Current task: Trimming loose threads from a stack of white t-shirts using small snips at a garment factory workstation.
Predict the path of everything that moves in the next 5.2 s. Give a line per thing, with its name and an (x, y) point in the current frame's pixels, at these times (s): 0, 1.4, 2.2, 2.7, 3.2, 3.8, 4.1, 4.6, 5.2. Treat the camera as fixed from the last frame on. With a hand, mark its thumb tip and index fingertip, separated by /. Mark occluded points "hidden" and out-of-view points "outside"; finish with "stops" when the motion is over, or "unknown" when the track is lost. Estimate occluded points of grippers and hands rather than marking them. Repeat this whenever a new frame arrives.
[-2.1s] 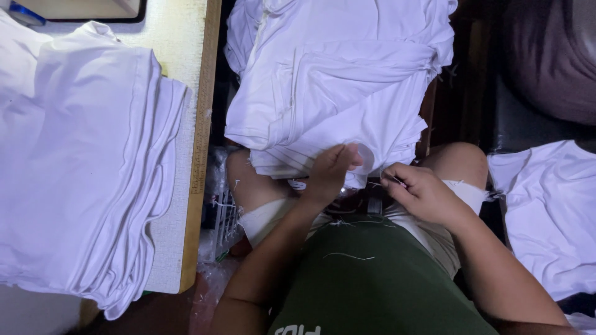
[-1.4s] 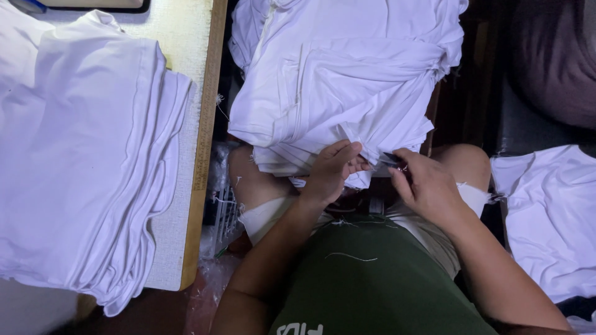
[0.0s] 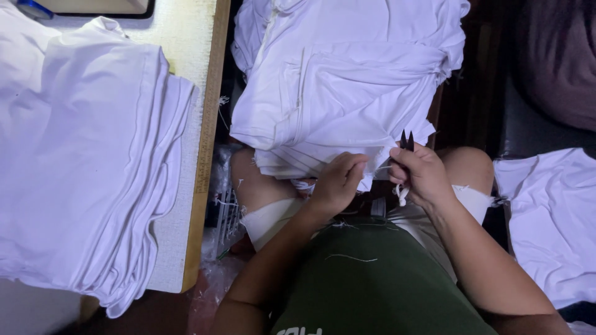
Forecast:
pink-handled thread snips: (406, 154) (404, 177) (418, 157) (423, 167) (364, 174) (359, 137) (389, 163) (376, 181) (392, 167)
white t-shirt: (363, 121) (375, 120) (362, 114) (352, 69) (359, 57) (353, 69) stops
white t-shirt: hidden hidden hidden (366, 140) (364, 130) (350, 128) (363, 134) (369, 129) (360, 133)
left hand: (361, 163)/(367, 156) (385, 165)/(386, 168) (392, 175)/(387, 162) (309, 57)/(305, 57) (322, 26)/outside (362, 172)/(351, 187) (353, 157)/(352, 172) (353, 161)/(352, 177) (343, 157)/(345, 167)
right hand: (391, 150)/(391, 156) (400, 166)/(395, 179) (402, 153)/(405, 160) (409, 166)/(410, 172) (356, 181)/(358, 166) (346, 146)/(349, 151) (371, 163)/(374, 161) (371, 187)/(370, 178) (388, 172)/(385, 160)

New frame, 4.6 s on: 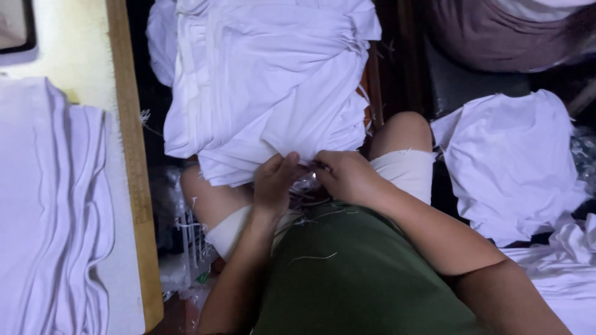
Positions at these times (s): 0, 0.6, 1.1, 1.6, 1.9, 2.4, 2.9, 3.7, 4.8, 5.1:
pink-handled thread snips: (321, 166) (331, 149) (324, 157) (313, 170) (327, 158) (317, 157) (307, 160) (326, 197) (323, 193) (298, 163)
white t-shirt: (303, 116) (292, 122) (291, 119) (289, 120) (288, 119) (290, 119) (290, 119) (285, 119) stops
left hand: (295, 152)/(299, 167) (282, 149)/(287, 159) (283, 148)/(290, 159) (281, 146)/(284, 163) (279, 144)/(285, 160) (280, 144)/(287, 158) (282, 144)/(287, 160) (278, 143)/(282, 162) (277, 139)/(280, 161) (279, 145)/(283, 165)
right hand: (317, 172)/(315, 164) (328, 154)/(323, 143) (318, 166)/(318, 149) (311, 179)/(310, 172) (324, 166)/(321, 148) (312, 165)/(311, 148) (309, 166)/(309, 155) (322, 209)/(318, 198) (320, 204)/(327, 191) (308, 176)/(302, 167)

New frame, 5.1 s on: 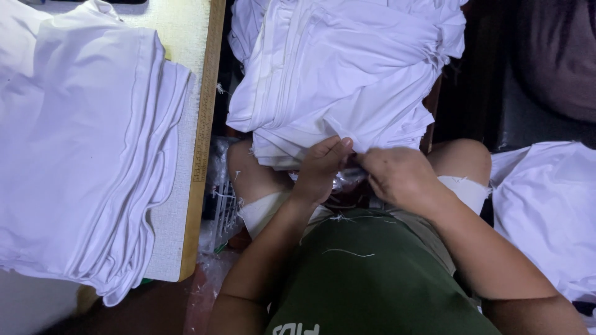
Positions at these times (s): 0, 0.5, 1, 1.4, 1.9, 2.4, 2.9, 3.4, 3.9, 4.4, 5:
pink-handled thread snips: (358, 160) (384, 154) (385, 158) (396, 147) (399, 143) (393, 178) (405, 147) (412, 143) (415, 143) (420, 143) (422, 146)
left hand: (349, 138)/(346, 157) (369, 158)/(369, 151) (364, 170)/(367, 155) (372, 160)/(373, 159) (367, 148)/(374, 151) (373, 147)/(380, 151) (377, 156)/(379, 161) (375, 171)/(357, 155) (337, 208)/(321, 217) (356, 182)/(347, 183) (354, 152)/(357, 152)
right hand: (364, 175)/(360, 165) (370, 156)/(370, 141) (372, 158)/(371, 157) (384, 145)/(380, 144) (386, 143)/(386, 145) (394, 163)/(385, 175) (387, 147)/(389, 148) (394, 143)/(395, 145) (399, 141)/(400, 143) (405, 142)/(405, 145) (404, 148)/(401, 143)

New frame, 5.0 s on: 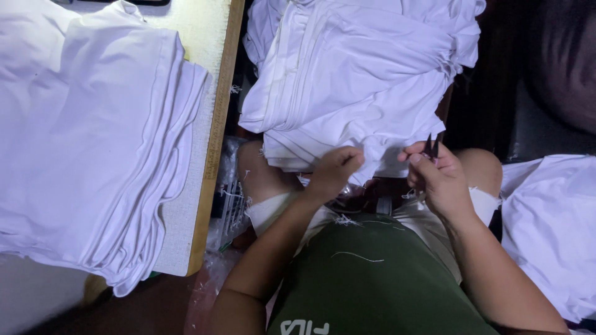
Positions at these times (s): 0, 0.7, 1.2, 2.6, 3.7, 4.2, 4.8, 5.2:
pink-handled thread snips: (430, 154) (391, 158) (408, 165) (368, 178) (389, 165) (378, 165) (376, 194) (377, 164)
white t-shirt: (368, 121) (361, 122) (366, 52) (356, 64) stops
left hand: (362, 157)/(365, 158) (375, 170)/(365, 166) (317, 6)/(321, 5) (356, 157)/(348, 176) (338, 141)/(339, 156) (344, 146)/(347, 160) (339, 142)/(342, 158) (335, 143)/(340, 155)
right hand: (412, 156)/(410, 150) (375, 159)/(375, 156) (394, 164)/(392, 164) (370, 184)/(368, 169) (382, 168)/(380, 154) (368, 174)/(372, 157) (375, 201)/(374, 183) (368, 173)/(372, 150)

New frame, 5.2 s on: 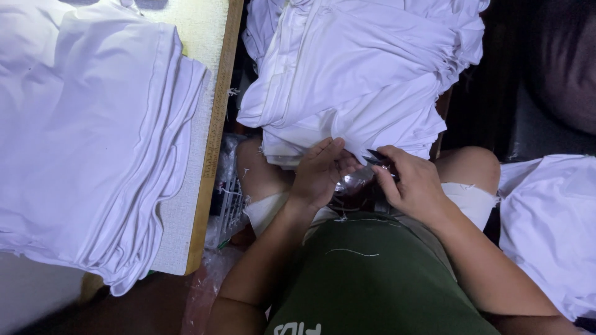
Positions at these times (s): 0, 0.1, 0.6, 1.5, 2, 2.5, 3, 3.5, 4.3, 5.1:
pink-handled thread snips: (383, 161) (381, 161) (381, 161) (394, 159) (377, 143) (400, 144) (398, 147) (398, 149) (383, 177) (422, 148)
left hand: (340, 139)/(345, 151) (340, 139)/(345, 151) (341, 141)/(346, 150) (351, 137)/(354, 149) (366, 171)/(367, 161) (363, 161)/(362, 161) (372, 162)/(365, 146) (355, 150)/(366, 153) (359, 157)/(367, 152) (368, 131)/(358, 122)
right hand: (373, 170)/(378, 147) (372, 168)/(376, 146) (372, 167)/(376, 147) (381, 163)/(380, 144) (366, 148)/(367, 147) (381, 142)/(391, 153) (379, 146)/(384, 155) (381, 146)/(383, 154) (378, 163)/(374, 178) (397, 142)/(390, 151)

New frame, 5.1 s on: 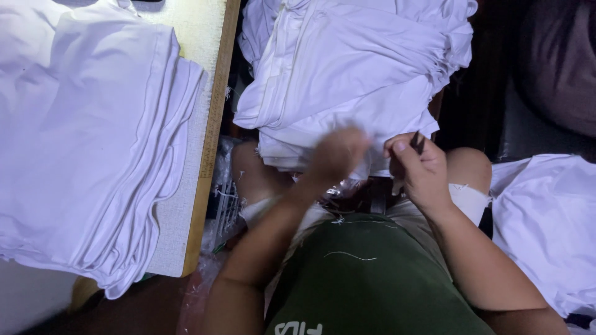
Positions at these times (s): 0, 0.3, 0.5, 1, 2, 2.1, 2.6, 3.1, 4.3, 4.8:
pink-handled thread snips: (416, 147) (355, 161) (372, 158) (386, 138) (389, 167) (387, 166) (380, 165) (391, 171) (391, 156) (398, 157)
white t-shirt: (363, 119) (359, 71) (363, 66) stops
left hand: (363, 131)/(354, 122) (318, 56)/(312, 39) (328, 129)/(331, 138) (353, 152)/(348, 168) (351, 144)/(347, 159) (352, 145)/(350, 161) (351, 149)/(352, 163) (349, 144)/(350, 158) (371, 167)/(365, 162) (370, 158)/(374, 166)
right hand: (392, 141)/(385, 150) (351, 170)/(360, 160) (363, 162)/(362, 157) (371, 140)/(368, 138) (382, 174)/(382, 154) (378, 174)/(380, 154) (371, 171)/(374, 155) (383, 181)/(384, 161) (378, 156)/(382, 162) (392, 151)/(385, 159)

